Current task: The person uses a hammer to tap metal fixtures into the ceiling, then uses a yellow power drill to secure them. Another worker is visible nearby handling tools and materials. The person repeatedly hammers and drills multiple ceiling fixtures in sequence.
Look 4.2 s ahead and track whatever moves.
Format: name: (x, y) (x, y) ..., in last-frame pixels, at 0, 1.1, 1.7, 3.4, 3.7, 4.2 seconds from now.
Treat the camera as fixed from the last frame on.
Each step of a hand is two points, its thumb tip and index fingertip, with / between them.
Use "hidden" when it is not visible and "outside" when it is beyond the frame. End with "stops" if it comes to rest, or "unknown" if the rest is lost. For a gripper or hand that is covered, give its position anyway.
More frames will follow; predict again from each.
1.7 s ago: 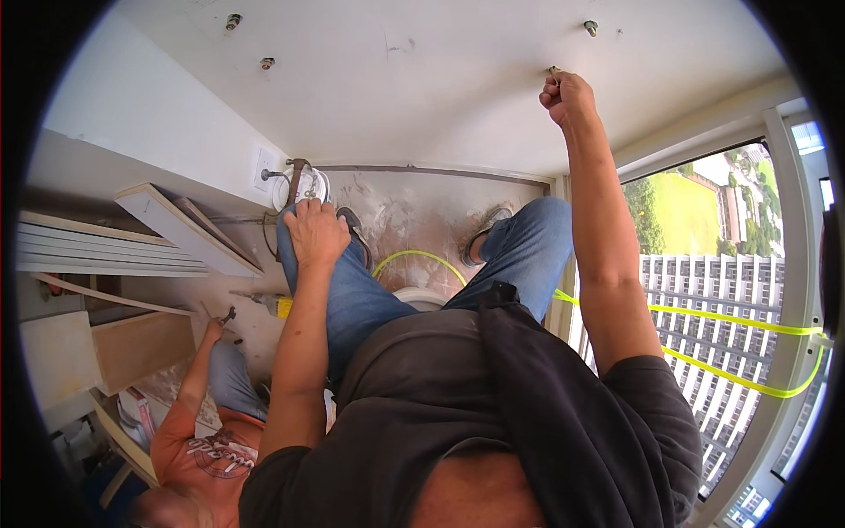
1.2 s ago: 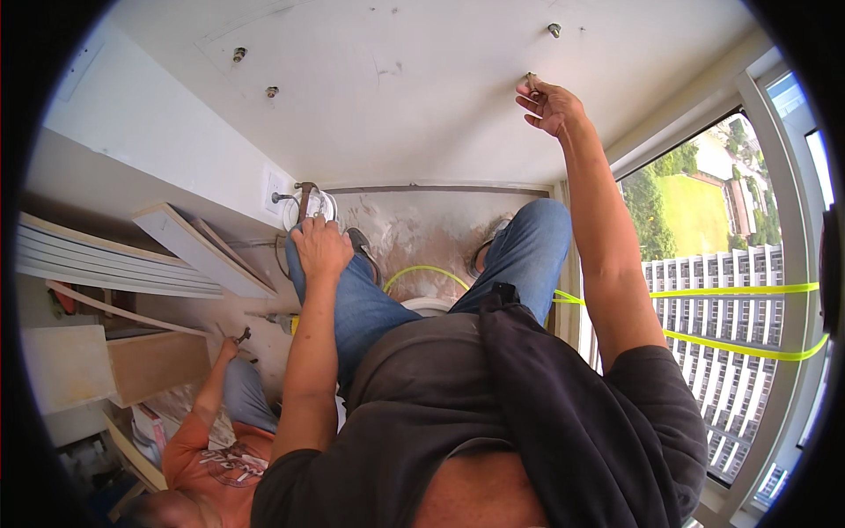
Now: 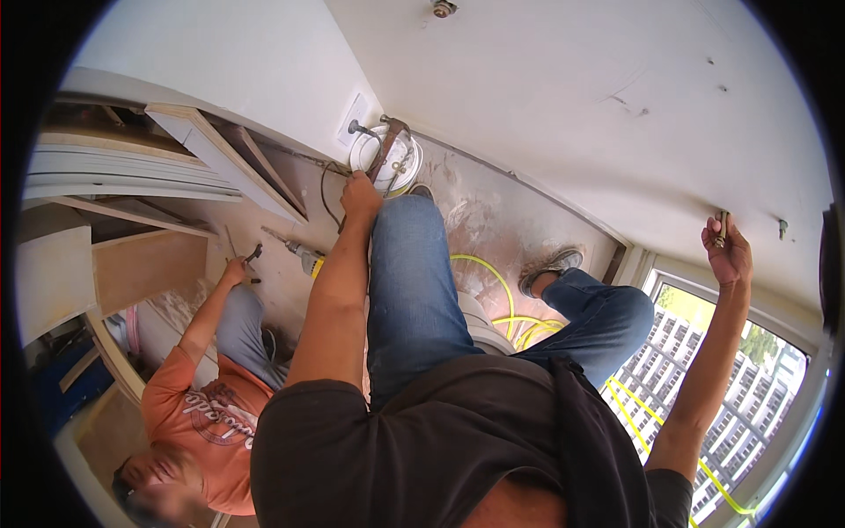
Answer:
wooden-handled claw hammer: (379, 160) (441, 289) (432, 274) (620, 239) (643, 210) (651, 206)
brass sleeve anchor bolt: (722, 230) (714, 200) (713, 185) (722, 227) (726, 234) (727, 237)
left hand: (375, 187)/(362, 184) (443, 305)/(414, 289) (439, 289)/(413, 273) (607, 261)/(595, 230) (635, 223)/(624, 186) (639, 228)/(631, 192)
right hand: (729, 217)/(722, 214) (713, 167)/(707, 164) (716, 156)/(711, 156) (707, 182)/(703, 182) stops

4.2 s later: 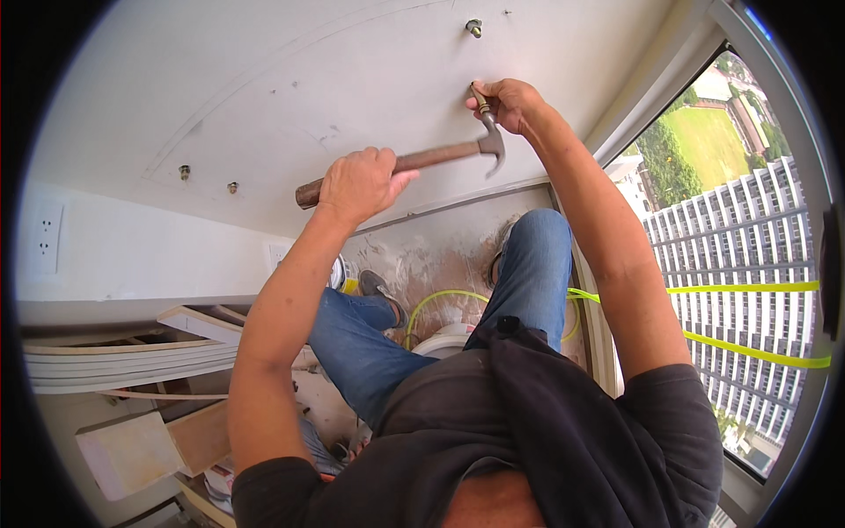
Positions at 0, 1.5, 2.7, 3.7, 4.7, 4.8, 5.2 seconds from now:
wooden-handled claw hammer: (409, 162) (432, 197) (399, 160) (394, 148) (395, 146) (417, 162) (390, 143)
left hand: (418, 183)/(383, 173) (434, 211)/(400, 197) (415, 193)/(384, 184) (411, 180)/(376, 169) (411, 181)/(380, 167) (419, 174)/(383, 165) (405, 166)/(371, 152)
right hand: (475, 83)/(471, 88) (534, 149)/(541, 165) (535, 207)/(547, 212) stops

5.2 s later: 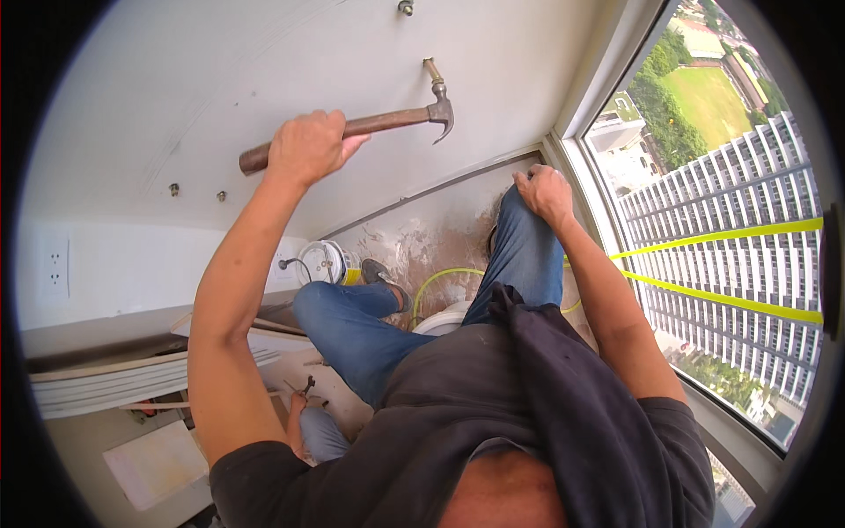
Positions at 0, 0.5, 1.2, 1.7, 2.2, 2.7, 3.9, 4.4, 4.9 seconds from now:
wooden-handled claw hammer: (354, 128) (385, 178) (452, 197) (447, 190) (459, 195) (463, 199) (398, 172) (394, 153) (392, 139)
left hand: (373, 148)/(337, 140) (393, 195)/(365, 179) (435, 181)/(460, 194) (434, 169)/(453, 172) (450, 172)/(470, 178) (468, 180)/(476, 190) (396, 183)/(391, 173) (401, 174)/(387, 164) (396, 155)/(388, 153)
right hand: (517, 174)/(532, 180) (515, 172)/(530, 177) (450, 62)/(452, 59) (454, 66)/(453, 65) (444, 43)/(452, 63) (449, 41)/(451, 65) (524, 175)/(537, 176) stops

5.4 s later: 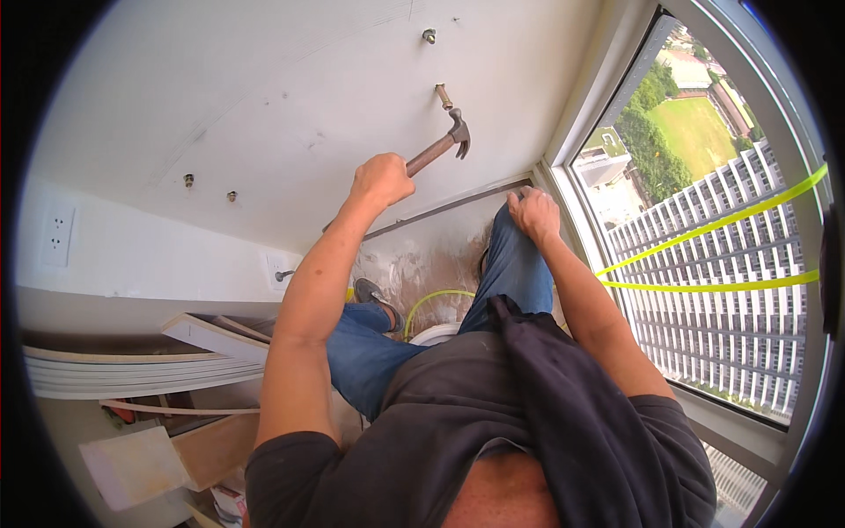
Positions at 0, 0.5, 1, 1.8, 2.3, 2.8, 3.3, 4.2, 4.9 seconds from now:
wooden-handled claw hammer: (400, 174) (339, 314) (325, 324) (332, 318) (343, 315) (342, 314) (346, 306) (342, 303) (332, 310)
left hand: (398, 191)/(398, 187) (349, 322)/(337, 320) (341, 326)/(333, 335) (345, 321)/(336, 328) (353, 320)/(345, 327) (350, 321)/(344, 326) (354, 315)/(350, 314) (353, 314)/(348, 325) (368, 327)/(360, 336)
right hand: (510, 194)/(523, 196) (447, 114)/(463, 115) (460, 91)/(459, 109) (368, 144)/(379, 155) (202, 160)/(206, 175) (203, 156)/(210, 166) (211, 153)/(216, 165) (475, 244)/(478, 227) (338, 524)/(317, 511)

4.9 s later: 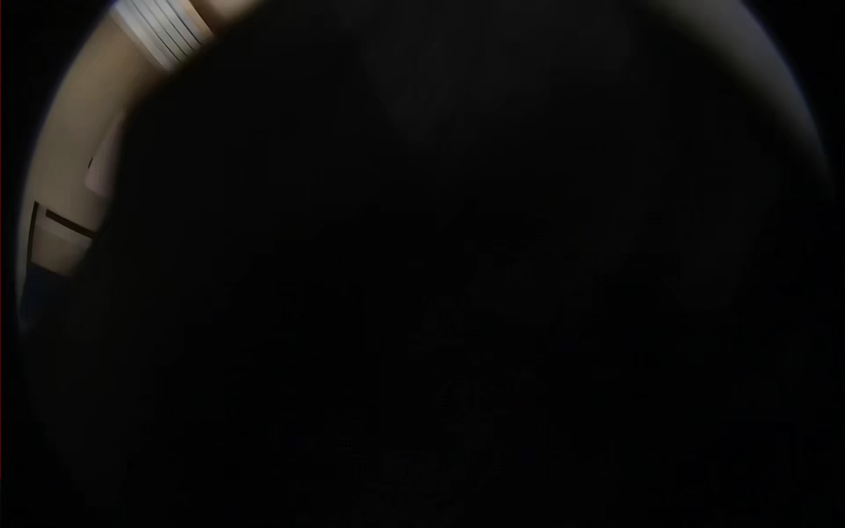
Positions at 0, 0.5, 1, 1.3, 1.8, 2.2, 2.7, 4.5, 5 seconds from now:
left hand: (502, 278)/(485, 276) (481, 249)/(464, 249) (488, 253)/(471, 253) stops
right hand: (607, 471)/(558, 445) (527, 521)/(438, 511) (696, 257)/(693, 241) (754, 187)/(748, 202) (746, 177)/(741, 188) (756, 191)/(744, 196) (747, 180)/(741, 192) (650, 302)/(666, 299) (648, 305)/(663, 300)

